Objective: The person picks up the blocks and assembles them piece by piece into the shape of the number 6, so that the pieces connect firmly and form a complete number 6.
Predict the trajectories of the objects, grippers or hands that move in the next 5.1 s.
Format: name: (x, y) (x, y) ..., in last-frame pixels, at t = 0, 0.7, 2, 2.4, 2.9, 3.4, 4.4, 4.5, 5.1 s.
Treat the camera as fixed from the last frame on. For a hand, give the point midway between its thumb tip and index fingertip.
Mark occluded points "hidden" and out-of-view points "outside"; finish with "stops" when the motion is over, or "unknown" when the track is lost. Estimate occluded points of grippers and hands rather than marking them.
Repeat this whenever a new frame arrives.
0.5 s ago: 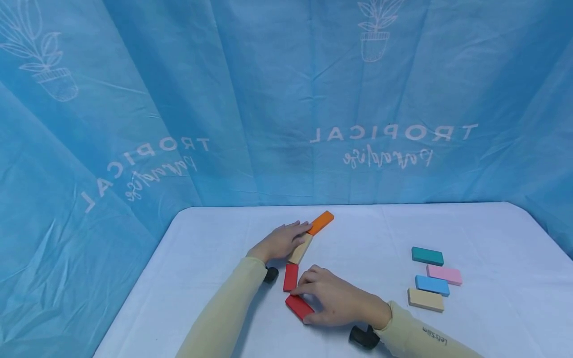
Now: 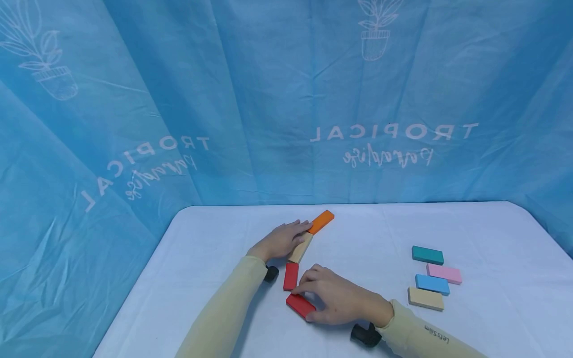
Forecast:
right hand: (292, 304) (315, 287) (387, 275) (401, 270) (417, 257) (421, 249) (420, 252) stops

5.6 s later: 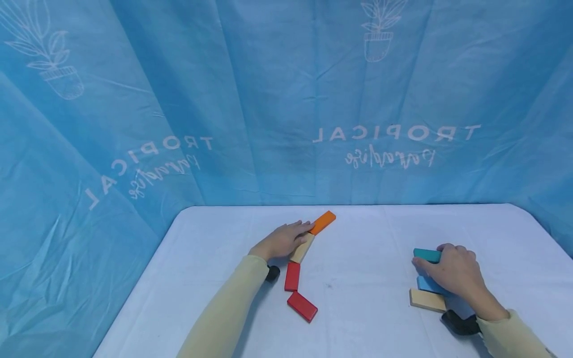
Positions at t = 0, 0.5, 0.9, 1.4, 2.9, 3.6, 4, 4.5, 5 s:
teal block: (429, 256) (426, 254) (420, 254) (407, 260) (376, 284) (362, 298) (355, 304) (343, 309) (337, 312)
right hand: (422, 255) (419, 253) (409, 254) (395, 261) (364, 285) (350, 300) (343, 307) (332, 312) (326, 314)

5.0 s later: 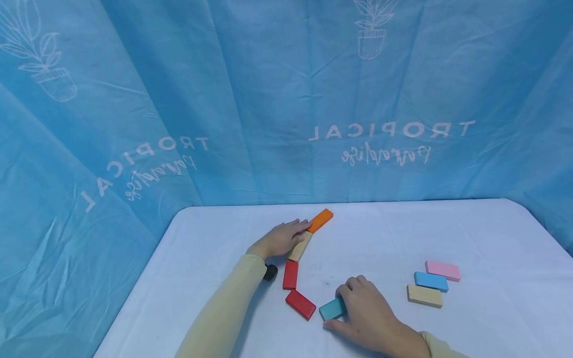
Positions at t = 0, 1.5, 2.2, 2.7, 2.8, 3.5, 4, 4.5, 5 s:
right hand: (324, 311) (328, 305) (328, 303) (330, 300) (333, 297) (369, 284) (395, 273) (415, 266) (426, 264)

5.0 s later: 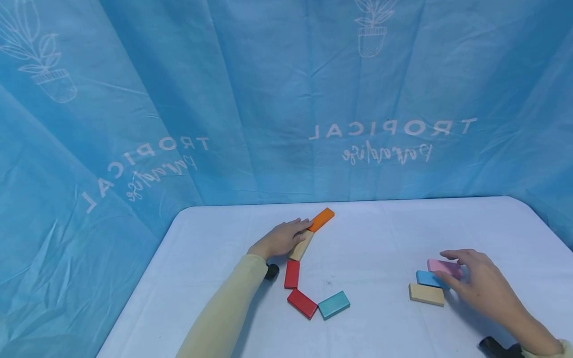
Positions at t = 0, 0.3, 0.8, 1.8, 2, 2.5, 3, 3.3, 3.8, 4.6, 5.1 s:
pink block: (445, 268) (445, 268) (442, 264) (439, 262) (437, 260) (427, 257) (411, 261) (402, 264) (391, 271) (374, 276) (365, 281)
right hand: (428, 263) (438, 266) (437, 262) (433, 264) (433, 260) (418, 257) (401, 261) (394, 265) (382, 270) (364, 275) (355, 281)

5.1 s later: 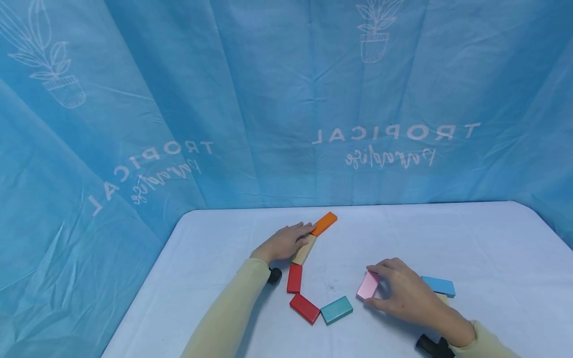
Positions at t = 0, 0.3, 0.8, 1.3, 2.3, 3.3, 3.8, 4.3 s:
pink block: (368, 285) (365, 287) (361, 288) (358, 287) stops
right hand: (358, 285) (355, 287) (351, 286) (348, 285) (345, 286) (367, 274) (388, 265) (409, 268)

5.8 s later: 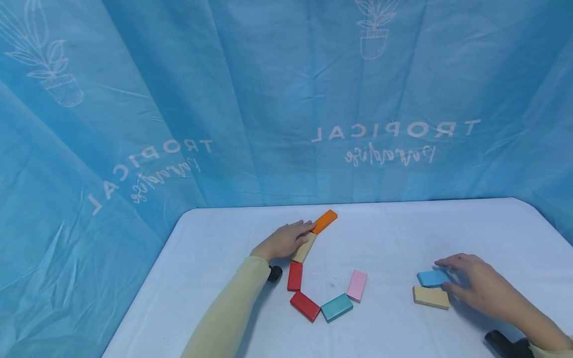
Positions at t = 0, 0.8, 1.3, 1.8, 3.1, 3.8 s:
light blue block: (434, 278) (429, 273) (428, 272) (423, 268) (393, 256) (374, 256)
right hand: (429, 276) (418, 271) (419, 271) (416, 267) (382, 254) (366, 253)

